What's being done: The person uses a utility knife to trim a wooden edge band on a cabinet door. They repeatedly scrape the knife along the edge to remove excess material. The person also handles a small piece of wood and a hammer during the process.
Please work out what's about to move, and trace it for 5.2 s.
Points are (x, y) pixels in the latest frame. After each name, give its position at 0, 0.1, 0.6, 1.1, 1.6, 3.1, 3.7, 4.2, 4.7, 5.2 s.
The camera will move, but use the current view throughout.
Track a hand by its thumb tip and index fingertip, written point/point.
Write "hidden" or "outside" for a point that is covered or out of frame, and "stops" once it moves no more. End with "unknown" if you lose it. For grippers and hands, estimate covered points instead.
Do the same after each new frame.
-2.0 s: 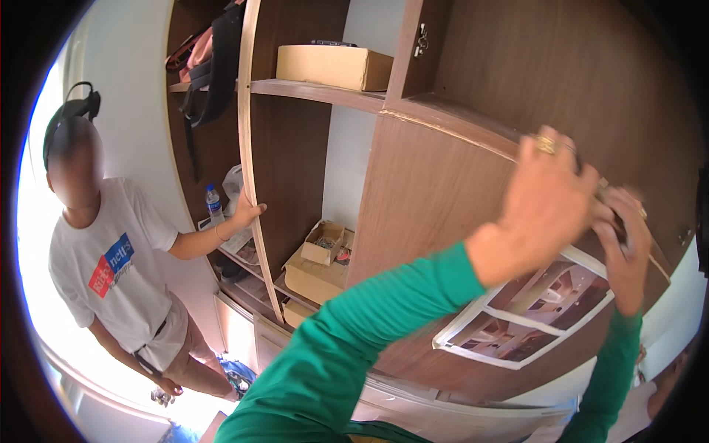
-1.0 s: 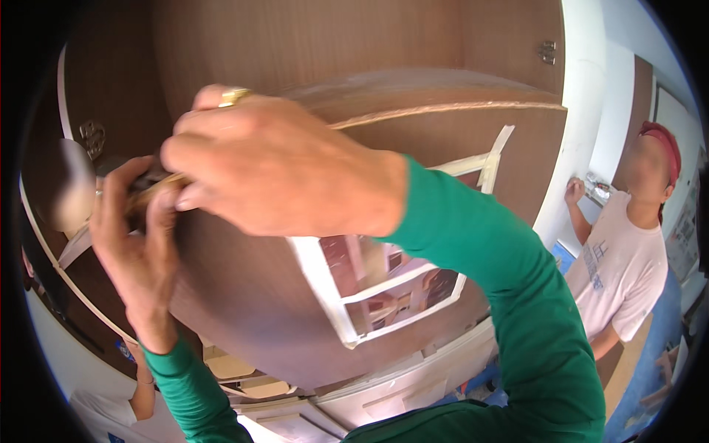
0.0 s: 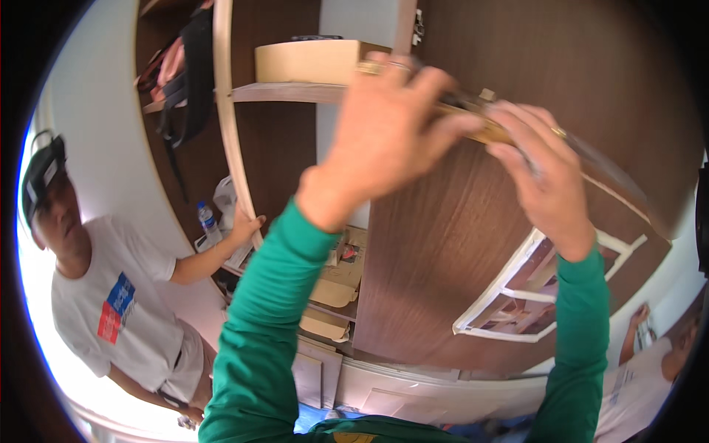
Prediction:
wooden hand plane: (471, 120) (418, 107) (481, 128) (452, 123) (640, 214) (369, 96) (357, 94) (490, 125) (661, 229) (591, 365)
left hand: (466, 122)/(442, 90) (410, 106)/(392, 83) (467, 130)/(458, 98) (414, 102)/(403, 80) (631, 208)/(634, 190) (373, 96)/(356, 76) (337, 97)/(330, 73) (453, 121)/(444, 88) (653, 235)/(655, 217) (581, 362)/(586, 347)
right hand: (496, 151)/(498, 114) (445, 136)/(447, 101) (504, 158)/(508, 126) (502, 165)/(504, 147) (644, 233)/(650, 216) (393, 125)/(401, 105) (420, 141)/(433, 127) (536, 185)/(536, 173) (665, 242)/(667, 225) (586, 378)/(590, 357)

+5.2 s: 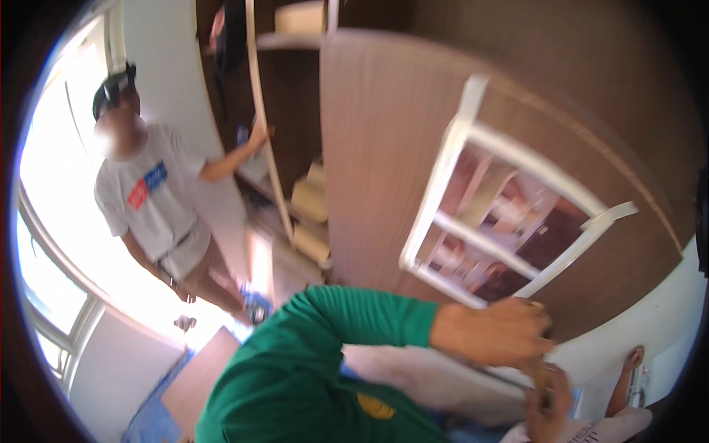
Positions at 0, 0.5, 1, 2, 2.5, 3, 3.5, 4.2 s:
wooden hand plane: (539, 371) (368, 353) (356, 361) (360, 374) (361, 380) (346, 371) (324, 277) (287, 92)
left hand: (524, 357)/(536, 340) (352, 350)/(363, 340) (348, 366)/(354, 358) (353, 381)/(352, 372) (351, 383)/(348, 373) (339, 370)/(335, 360) (318, 286)/(325, 264) (281, 110)/(280, 70)
right hand: (530, 388)/(546, 364) (377, 356)/(375, 358) (357, 362)/(354, 365) (361, 363)/(371, 376) (368, 376)/(373, 380) (355, 370)/(363, 375) (326, 296)/(340, 271) (295, 115)/(303, 72)

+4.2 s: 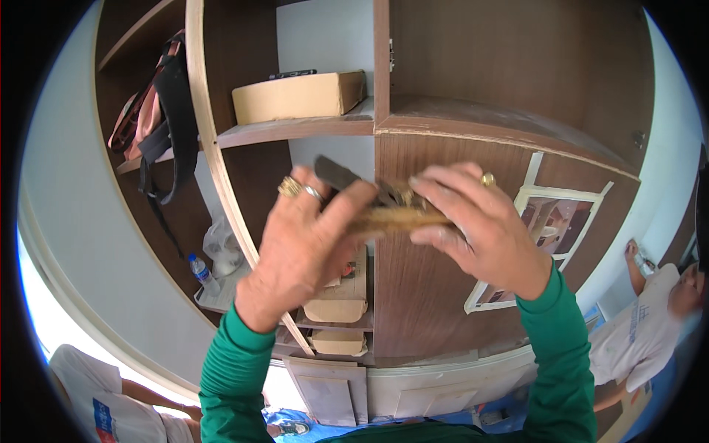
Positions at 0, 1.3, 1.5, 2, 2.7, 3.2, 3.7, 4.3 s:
wooden hand plane: (390, 212) (373, 128) (388, 132) (409, 131) (425, 132) (581, 158) (638, 177) (523, 156)
left hand: (361, 233)/(372, 183) (355, 146)/(341, 107) (381, 149)/(368, 107) (396, 149)/(403, 108) (404, 150)/(401, 108) (563, 168)/(578, 138) (636, 182)/(636, 167) (508, 170)/(519, 133)
right hand: (420, 238)/(422, 182) (409, 153)/(414, 134) (434, 154)/(431, 136) (441, 148)/(439, 122) (464, 158)/(465, 148) (591, 174)/(594, 161) (639, 183)/(635, 169) (540, 170)/(539, 148)

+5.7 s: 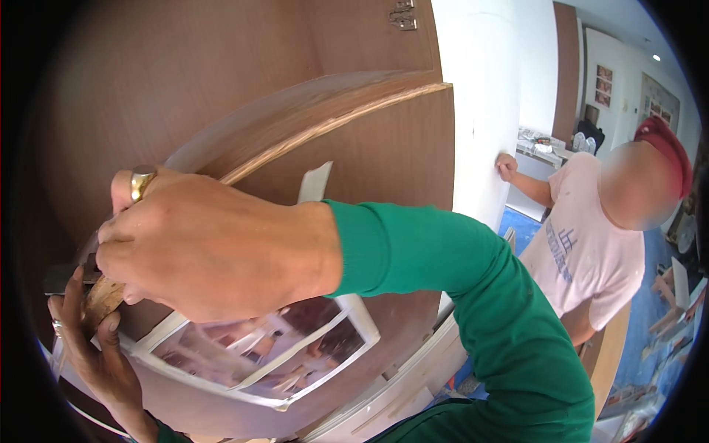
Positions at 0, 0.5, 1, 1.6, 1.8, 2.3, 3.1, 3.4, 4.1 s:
wooden hand plane: (101, 297) (424, 89) (440, 146) hidden hidden hidden (165, 210) (413, 74) (426, 344)
left hand: (99, 313)/(75, 276) (400, 115)/(399, 74) (402, 213)/(378, 150) unknown
right hand: (146, 295)/(153, 278) (438, 100)/(421, 76) (453, 160)/(418, 99) unknown

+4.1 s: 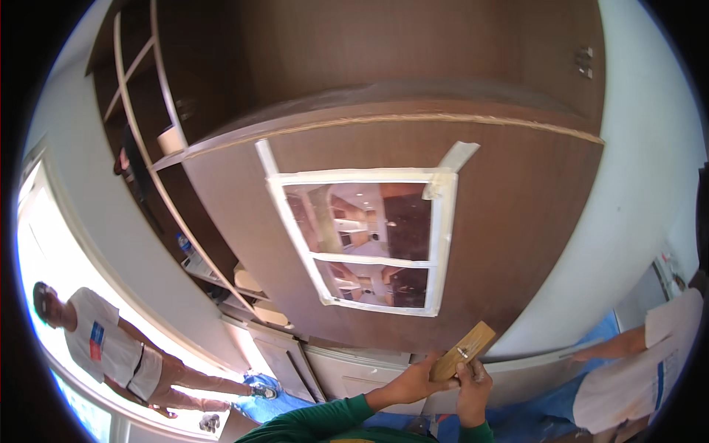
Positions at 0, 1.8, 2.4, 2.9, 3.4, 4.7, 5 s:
wooden hand plane: (463, 351) (412, 330) (413, 337) (418, 357) (445, 373) (618, 174) (611, 137)
left hand: (452, 379)/(445, 355) (400, 363)/(394, 334) (400, 366)/(392, 338) (403, 370)/(404, 352) (426, 382)/(430, 366) (598, 210)/(584, 138) (601, 153)/(589, 110)
right hand: (461, 366)/(463, 354) (409, 348)/(410, 331) (423, 343)/(424, 332) (426, 371)/(435, 349) (491, 368)/(496, 369) (634, 222)/(653, 151) (629, 157)/(620, 127)

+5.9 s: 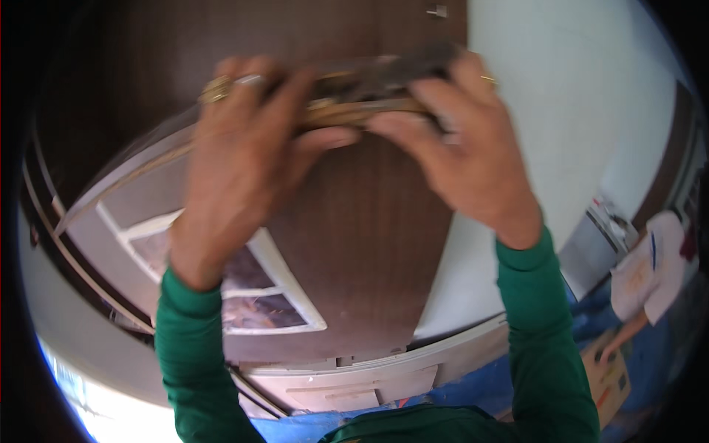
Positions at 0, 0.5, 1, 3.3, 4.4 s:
wooden hand plane: (357, 100) (454, 92) (446, 94) (471, 90) (133, 170)
left hand: (349, 134)/(322, 71) (426, 125)/(414, 64) (430, 126)/(411, 75) (451, 117)/(460, 59) (132, 185)/(128, 149)
right hand: (397, 122)/(411, 90) (478, 120)/(487, 103) (480, 117)/(481, 83) (504, 106)/(496, 86) (148, 180)/(171, 158)

